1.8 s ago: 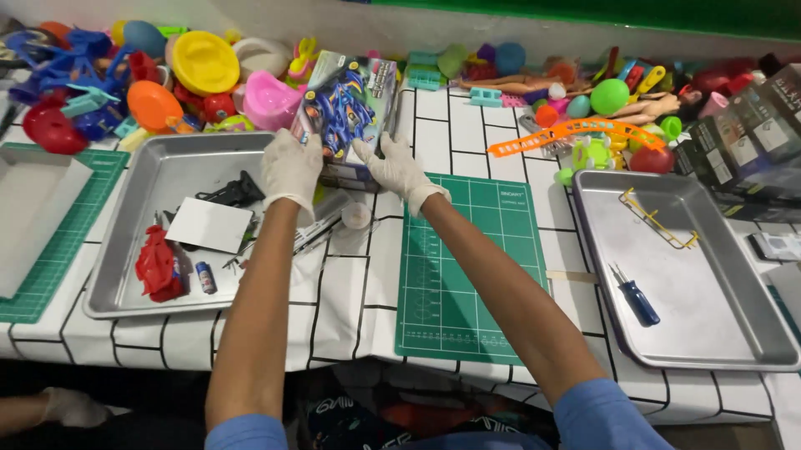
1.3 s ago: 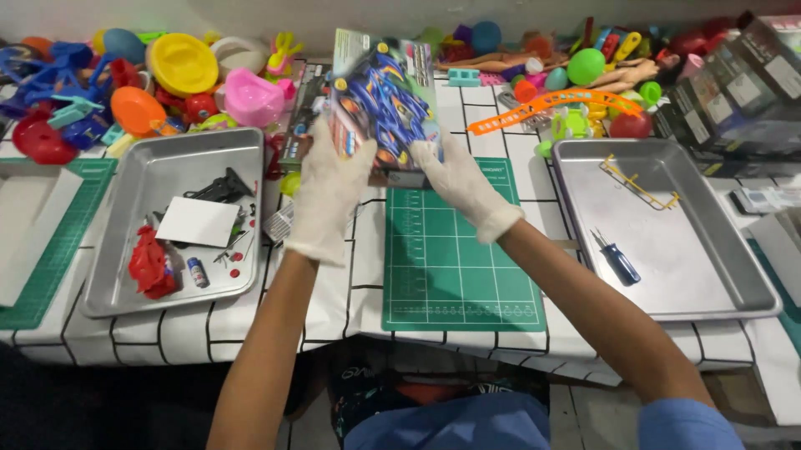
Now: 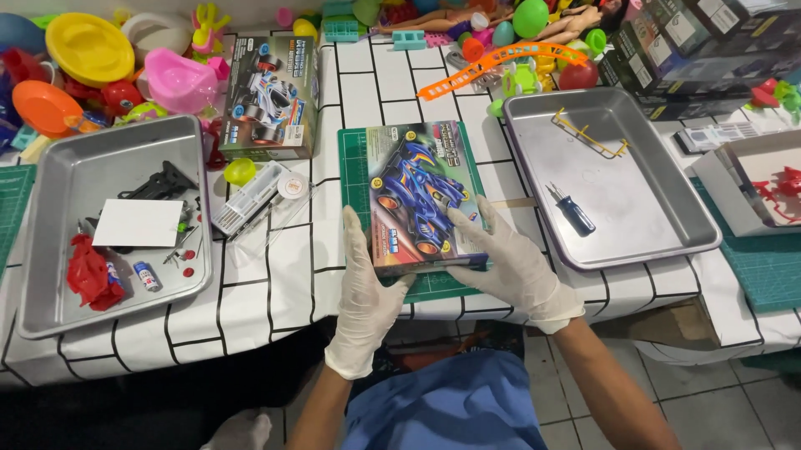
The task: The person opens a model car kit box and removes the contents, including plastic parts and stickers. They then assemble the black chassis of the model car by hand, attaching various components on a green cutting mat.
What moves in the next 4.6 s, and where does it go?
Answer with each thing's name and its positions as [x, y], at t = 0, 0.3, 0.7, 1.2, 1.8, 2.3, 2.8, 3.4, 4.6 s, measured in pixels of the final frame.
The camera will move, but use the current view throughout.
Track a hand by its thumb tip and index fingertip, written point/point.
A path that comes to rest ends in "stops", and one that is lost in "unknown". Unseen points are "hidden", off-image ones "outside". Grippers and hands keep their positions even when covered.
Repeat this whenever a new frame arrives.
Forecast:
box lid with blue car artwork: [424, 196] [428, 195] [428, 198] [457, 174] [387, 27] [387, 54] [388, 93] stops
gray cardboard box base: hidden hidden hidden [436, 249] [442, 215] [440, 218] [439, 216] [437, 203] [558, 99]
black model car chassis: hidden hidden hidden hidden [448, 183] [448, 183] [448, 183] [447, 171] [575, 94]
red model car body: hidden hidden hidden hidden [410, 193] [410, 193] [410, 193] [411, 187] [555, 74]
colorful sticker sheet: hidden hidden hidden hidden [419, 252] [419, 252] [419, 252] [435, 244] [517, 136]
left hand: [412, 271]/[338, 200] [420, 277]/[345, 211] [430, 278]/[379, 230] [418, 269]/[377, 235] [411, 293]/[406, 282] [416, 295]/[412, 289] [433, 311]/[399, 263] [419, 238]/[361, 181] [502, 100]/[506, 98]
right hand: [451, 272]/[446, 209] [458, 261]/[456, 217] [470, 271]/[468, 228] [504, 240]/[508, 198] outside/[451, 7] [442, 28]/[462, 29] [488, 171]/[507, 180] [508, 256]/[504, 255] [676, 148]/[663, 142]

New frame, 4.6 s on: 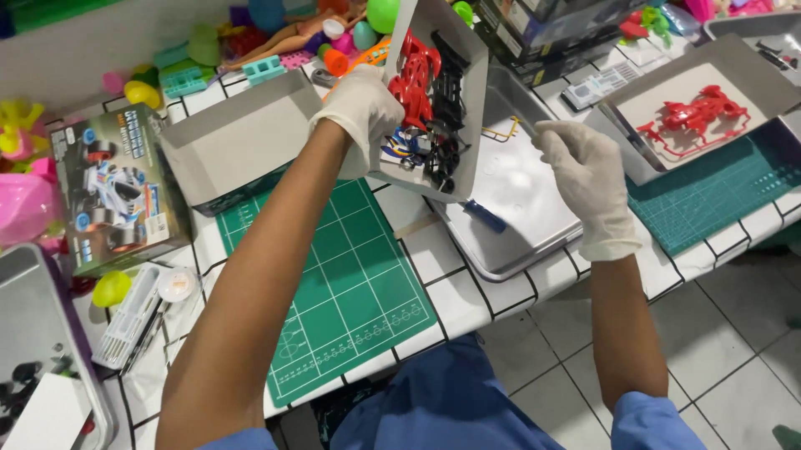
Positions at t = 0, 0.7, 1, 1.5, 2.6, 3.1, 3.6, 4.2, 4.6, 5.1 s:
box lid with blue car artwork: [244, 140] [244, 140] [244, 140] [244, 140] [244, 140] [244, 140] [244, 140] [244, 140] [244, 140] [270, 115]
gray cardboard box base: [432, 98] [523, 41] [545, 38] [562, 72] [551, 59] [510, 111] [517, 156] [368, 146] [277, 336] [200, 313]
black model car chassis: [448, 85] hidden hidden hidden [534, 127] [529, 133] [524, 139] stops
red model car body: [414, 79] [486, 137] [515, 160] [531, 163] [535, 191] stops
colorful sticker sheet: [404, 148] hidden hidden hidden hidden hidden hidden [371, 199] [296, 361] [265, 314]
left hand: [375, 113]/[380, 110] [485, 95]/[477, 61] [500, 86]/[499, 63] [491, 97]/[502, 104] [456, 53]/[473, 48] [451, 95]/[453, 94] [443, 119]/[442, 112] [340, 206]/[328, 194] [225, 371]/[210, 339] [215, 391]/[197, 353]
right hand: [548, 136]/[537, 129] [549, 101]/[531, 72] [518, 129]/[510, 120] [552, 137]/[523, 123] [518, 161]/[532, 125] [526, 155]/[532, 144] [537, 158]/[539, 143] [496, 215]/[492, 163] [342, 192]/[324, 164] [334, 148]/[326, 151]

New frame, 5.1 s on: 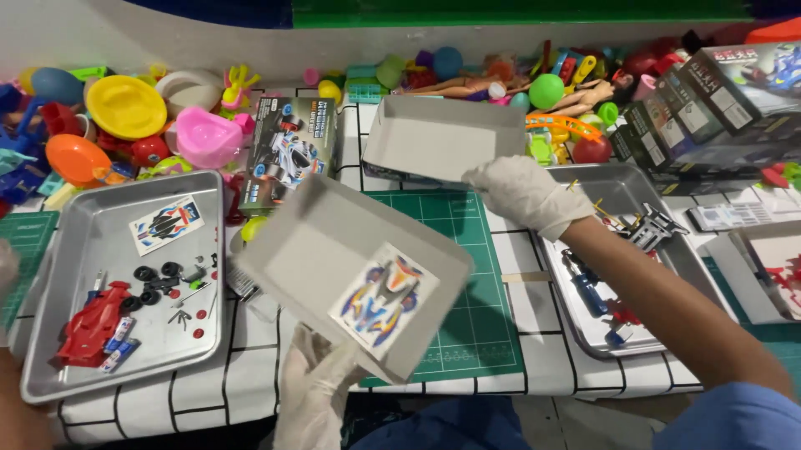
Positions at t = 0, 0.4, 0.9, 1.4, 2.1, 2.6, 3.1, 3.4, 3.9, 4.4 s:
box lid with blue car artwork: [443, 141] [478, 205] [439, 203] [426, 202] [413, 167] [416, 154] stops
gray cardboard box base: [354, 275] [405, 165] [440, 168] [425, 181] [415, 148] stops
black model car chassis: [646, 235] [646, 235] [646, 235] [646, 235] [646, 235] [646, 235] [634, 238] [629, 241] [679, 215] [456, 324]
colorful sticker sheet: [383, 299] [416, 170] [447, 170] [425, 187] [415, 156] stops
left hand: [360, 341]/[339, 306] [438, 177]/[414, 193] [385, 230]/[335, 167] [376, 234]/[364, 211] [363, 189]/[353, 181] [402, 346]/[371, 293] [391, 339]/[372, 301] [389, 340]/[372, 302] [391, 338]/[374, 303] [448, 376]/[416, 310]
right hand: [481, 185]/[471, 185] [487, 248]/[499, 244] [513, 220]/[508, 196] [497, 214]/[485, 203] [478, 193]/[474, 148] [658, 302]/[663, 273] [637, 214]/[680, 260] [634, 214]/[668, 241] [719, 208]/[698, 195] [472, 294]/[468, 308]

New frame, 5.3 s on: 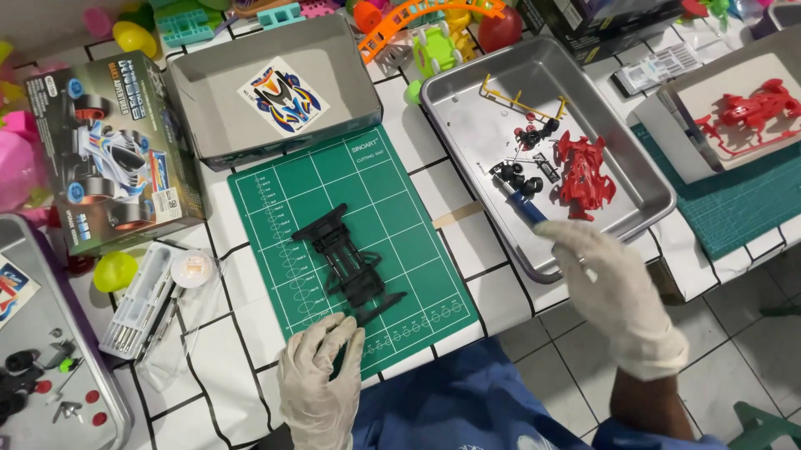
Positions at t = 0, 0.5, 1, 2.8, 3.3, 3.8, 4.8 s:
right hand: [551, 250]/[531, 229] [545, 191]/[537, 176] [575, 200]/[574, 202] [561, 206]/[554, 192] [528, 170]/[535, 168] [542, 162]/[538, 166] [402, 365]/[413, 371]

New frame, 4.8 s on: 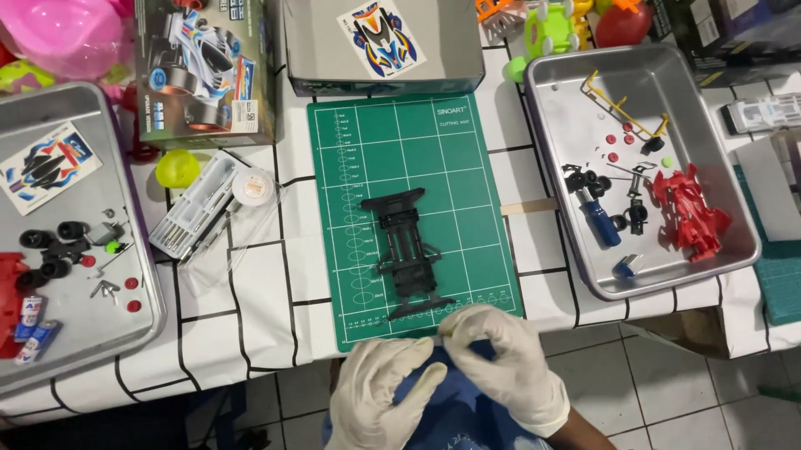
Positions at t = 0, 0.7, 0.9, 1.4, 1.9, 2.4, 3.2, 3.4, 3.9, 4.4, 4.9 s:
tiny metal part: [438, 337] [447, 356] [448, 346] [441, 345] [444, 335] [433, 340] [429, 341] [431, 341] [428, 270] [416, 276] [416, 292]
left hand: [445, 365]/[428, 344] [451, 368]/[451, 354] [445, 359]/[438, 341] [434, 352]/[433, 346] [446, 339]/[434, 333] [432, 343]/[423, 335] [430, 346]/[417, 336] [431, 349]/[420, 343] [445, 311]/[393, 245] [453, 308]/[384, 259] [460, 324]/[388, 285]
right hand: [447, 340]/[460, 349] [449, 360]/[471, 360] [450, 352]/[473, 357] [448, 353]/[471, 351] [450, 332]/[475, 333] [442, 350]/[459, 353] [437, 345]/[460, 353] [438, 345]/[453, 359] [433, 271]/[459, 266] [425, 278]/[447, 276] [424, 289]/[451, 314]

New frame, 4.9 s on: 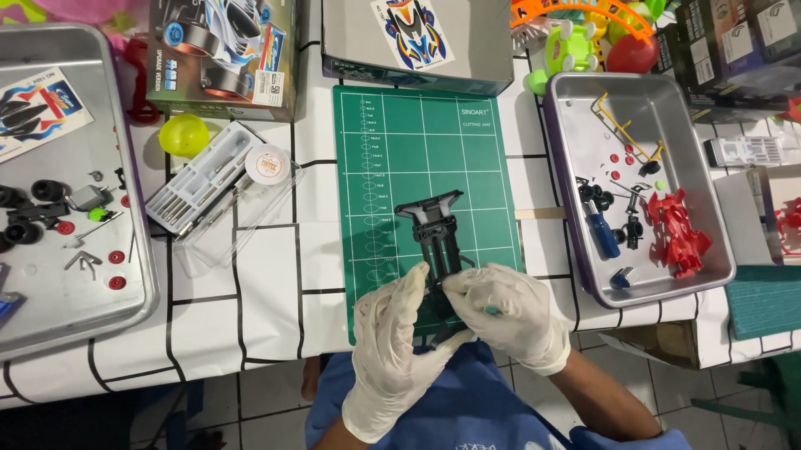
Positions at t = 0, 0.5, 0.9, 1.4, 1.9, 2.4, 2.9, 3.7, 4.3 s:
black model car chassis: [441, 256] [455, 269] [455, 266] [453, 275] [456, 274] [454, 273] [455, 270] [473, 306] [439, 310]
tiny metal part: [442, 285] [455, 298] [449, 295] [459, 306] hidden hidden hidden [444, 335] hidden
left hand: [478, 321]/[418, 275] [481, 332]/[420, 285] [480, 341]/[419, 284] [474, 353]/[403, 286] [466, 359]/[408, 295] [470, 353]/[408, 294] [460, 344]/[413, 294] [418, 386]/[424, 285] [347, 304]/[416, 275]
right hand: [448, 283]/[478, 309] [466, 301]/[492, 315] [458, 296]/[478, 312] [478, 311]/[504, 334] [441, 359]/[470, 357] [466, 394]/[480, 372] [453, 383]/[466, 356] [513, 323]/[527, 290] [489, 378]/[482, 364]

